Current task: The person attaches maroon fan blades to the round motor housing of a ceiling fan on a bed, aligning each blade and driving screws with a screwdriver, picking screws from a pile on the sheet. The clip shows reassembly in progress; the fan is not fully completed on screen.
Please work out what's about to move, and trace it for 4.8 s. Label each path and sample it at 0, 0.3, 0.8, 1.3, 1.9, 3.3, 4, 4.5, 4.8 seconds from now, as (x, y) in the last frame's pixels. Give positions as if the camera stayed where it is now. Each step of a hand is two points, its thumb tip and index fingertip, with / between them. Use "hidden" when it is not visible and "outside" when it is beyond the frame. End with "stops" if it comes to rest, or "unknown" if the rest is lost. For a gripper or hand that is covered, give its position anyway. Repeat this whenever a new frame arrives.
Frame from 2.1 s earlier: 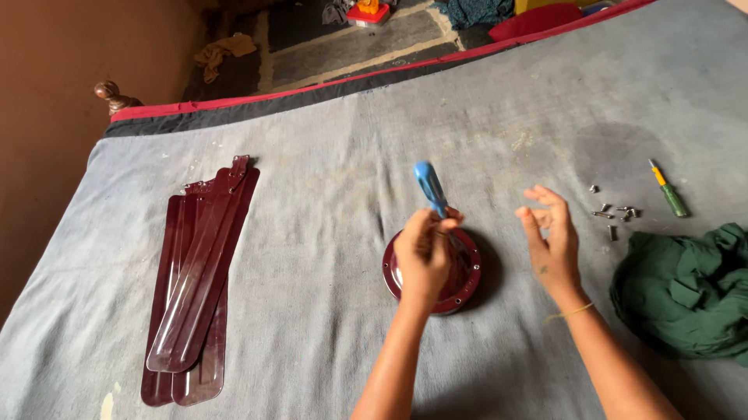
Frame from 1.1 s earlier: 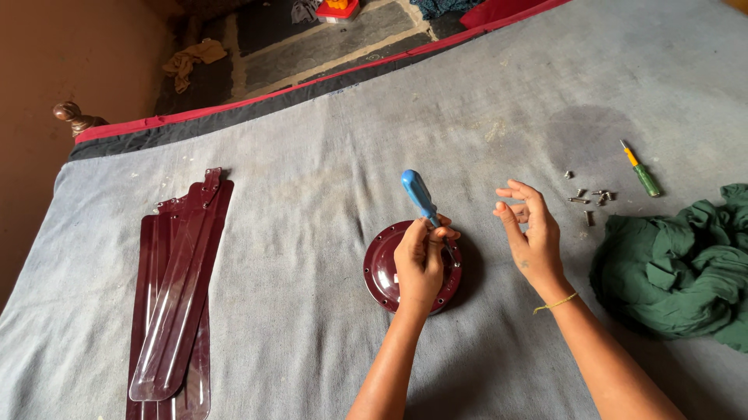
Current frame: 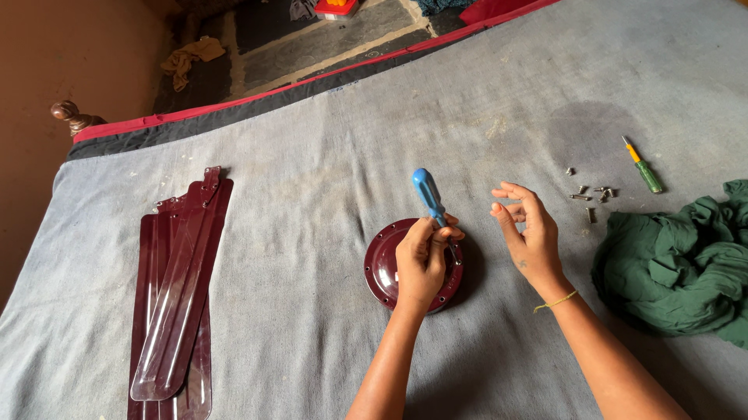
blue-handled screwdriver: (438, 216) (458, 220) (485, 216) (459, 211) (458, 217) (453, 233) (457, 222) (453, 228) (462, 223)
left hand: (446, 226)/(452, 224) (464, 231)/(467, 226) (477, 239)/(474, 232) (459, 228)/(461, 221) (468, 229)/(464, 223) (464, 240)/(464, 236) (466, 233)/(454, 232) (466, 239)/(459, 242) (463, 241)/(464, 230)
right hand: (497, 207)/(504, 184) (498, 205)/(498, 187) (508, 183)/(483, 205) (448, 201)/(442, 176) (458, 201)/(444, 171) (458, 168)/(472, 212) (465, 201)/(460, 175) (462, 215)/(452, 188) (464, 203)/(464, 181)

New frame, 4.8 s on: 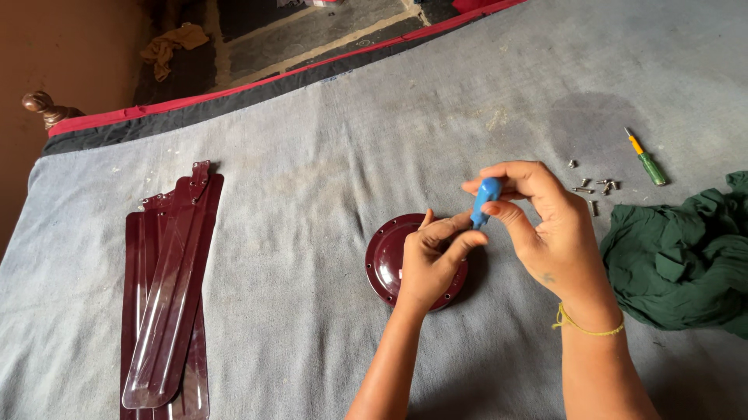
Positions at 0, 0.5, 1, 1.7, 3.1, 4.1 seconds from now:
right hand: (485, 197)/(485, 175) (471, 210)/(481, 179) (482, 198)/(487, 170) (472, 208)/(488, 169) (464, 212)/(487, 170) (471, 217)/(476, 167)

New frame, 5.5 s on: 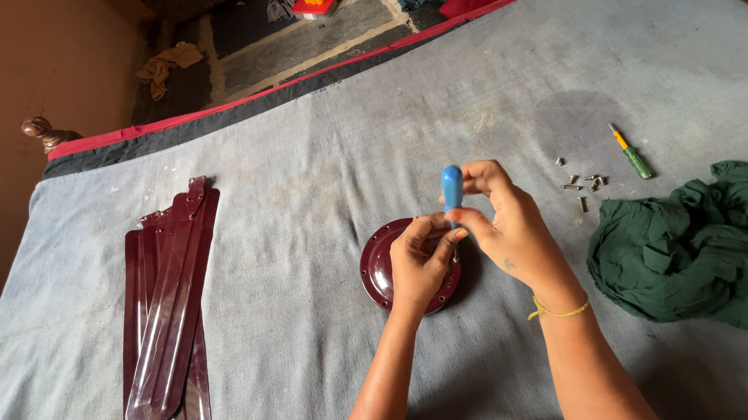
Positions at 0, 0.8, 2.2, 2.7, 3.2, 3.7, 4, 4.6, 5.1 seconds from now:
blue-handled screwdriver: (452, 210) (453, 212) (328, 244) (333, 231) (333, 224) (341, 231) stops
dark green cloth: (671, 252) (671, 252) (671, 252) (671, 252) (671, 252) (671, 252) (671, 252) (701, 336) (578, 269)
small silver screw: hidden hidden (509, 223) (596, 168) hidden hidden hidden hidden hidden
left hand: (461, 231)/(453, 220) (466, 233)/(457, 222) (340, 239)/(322, 228) (340, 234)/(328, 220) (340, 222)/(326, 214) (346, 236)/(336, 218) (349, 246)/(351, 230) (354, 232)/(379, 215) (353, 241)/(369, 218)
right hand: (451, 213)/(458, 179) (460, 216)/(461, 177) (511, 214)/(513, 213) (595, 149)/(594, 147) (566, 181)/(583, 180) (432, 285)/(438, 249) (530, 263)/(538, 240) (508, 400)/(487, 362) (449, 240)/(439, 217)

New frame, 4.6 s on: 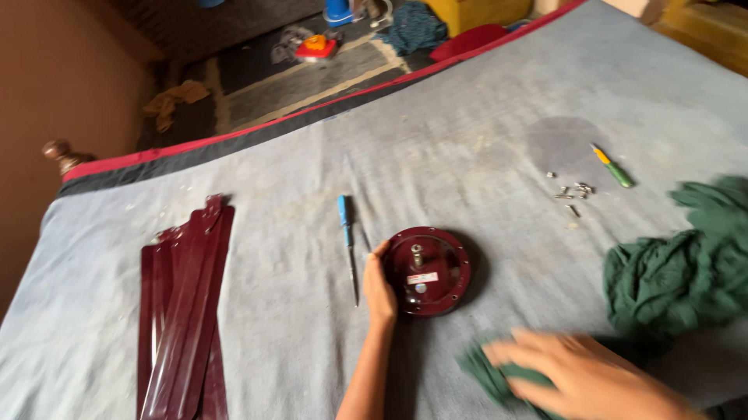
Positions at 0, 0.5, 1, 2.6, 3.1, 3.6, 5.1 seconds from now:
dark green cloth: (666, 286) (567, 259) (551, 282) hidden (600, 288) (612, 292) (612, 292)
maroon fan blade: (193, 310) (193, 310) (193, 310) (186, 306) (209, 314) (252, 309) (258, 320)
left hand: (364, 237)/(385, 223) (363, 245)/(376, 227) (313, 256)/(357, 219) (220, 279)/(163, 282) (197, 294)/(196, 297) (237, 310)/(249, 299) (360, 357)/(333, 280)
right hand: (512, 388)/(490, 354) (448, 249)/(438, 229) (373, 302)/(385, 297) unknown

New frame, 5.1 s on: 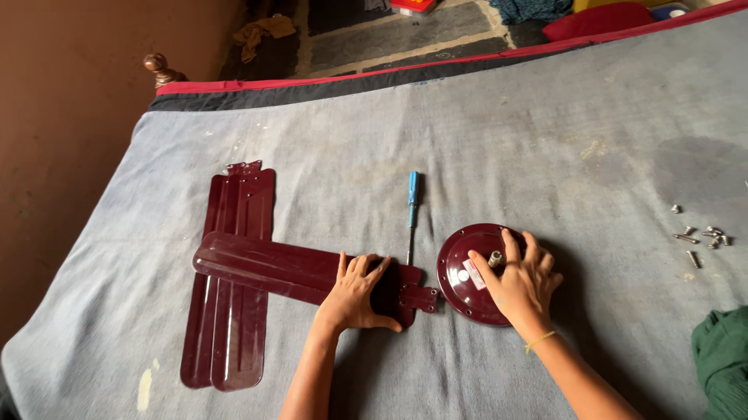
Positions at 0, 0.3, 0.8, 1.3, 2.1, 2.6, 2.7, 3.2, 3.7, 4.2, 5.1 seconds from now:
maroon fan blade: (311, 276) (311, 276) (312, 280) (312, 279) (318, 263) (326, 245) stops
left hand: (400, 339)/(389, 255) (396, 341)/(391, 257) (403, 347)/(396, 259) (401, 334)/(399, 261) (422, 310)/(406, 228) (406, 311)/(416, 228) (403, 311)/(417, 227) (404, 310)/(420, 222) (407, 312)/(418, 224) (403, 313)/(415, 227) (401, 313)/(415, 229)
right hand: (471, 258)/(502, 230) (472, 261)/(490, 224) (471, 264)/(491, 230) (472, 266)/(492, 230) (472, 269)/(492, 234) (472, 271)/(492, 236) (471, 270)/(492, 235) (467, 265)/(489, 229) (468, 267)/(491, 233) (473, 272)/(495, 234) (476, 275)/(496, 237)

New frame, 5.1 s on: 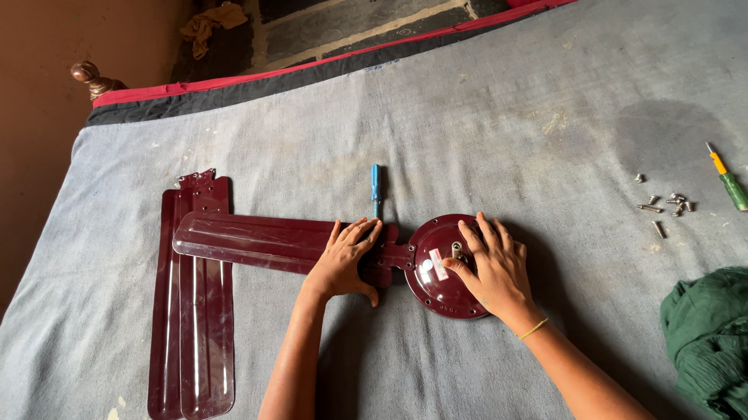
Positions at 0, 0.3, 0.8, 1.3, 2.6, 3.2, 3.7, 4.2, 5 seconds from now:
small silver screw: hidden hidden hidden hidden (678, 203) (678, 203) (672, 202) (454, 244) (408, 246)
left hand: (375, 309)/(381, 221) (374, 309)/(382, 220) (373, 309)/(380, 221) (374, 310)/(380, 221) (385, 261)/(363, 201) (359, 233)/(358, 218) (342, 238)/(348, 231) (454, 245)/(453, 234) (404, 243)/(404, 239)
right hand: (446, 262)/(463, 221) (447, 262)/(463, 220) (447, 263)/(463, 220) (447, 263)/(463, 221) (680, 197)/(688, 206) (679, 186)/(692, 185) (685, 184)/(691, 188) (462, 254)/(462, 246) (442, 266)/(459, 238)

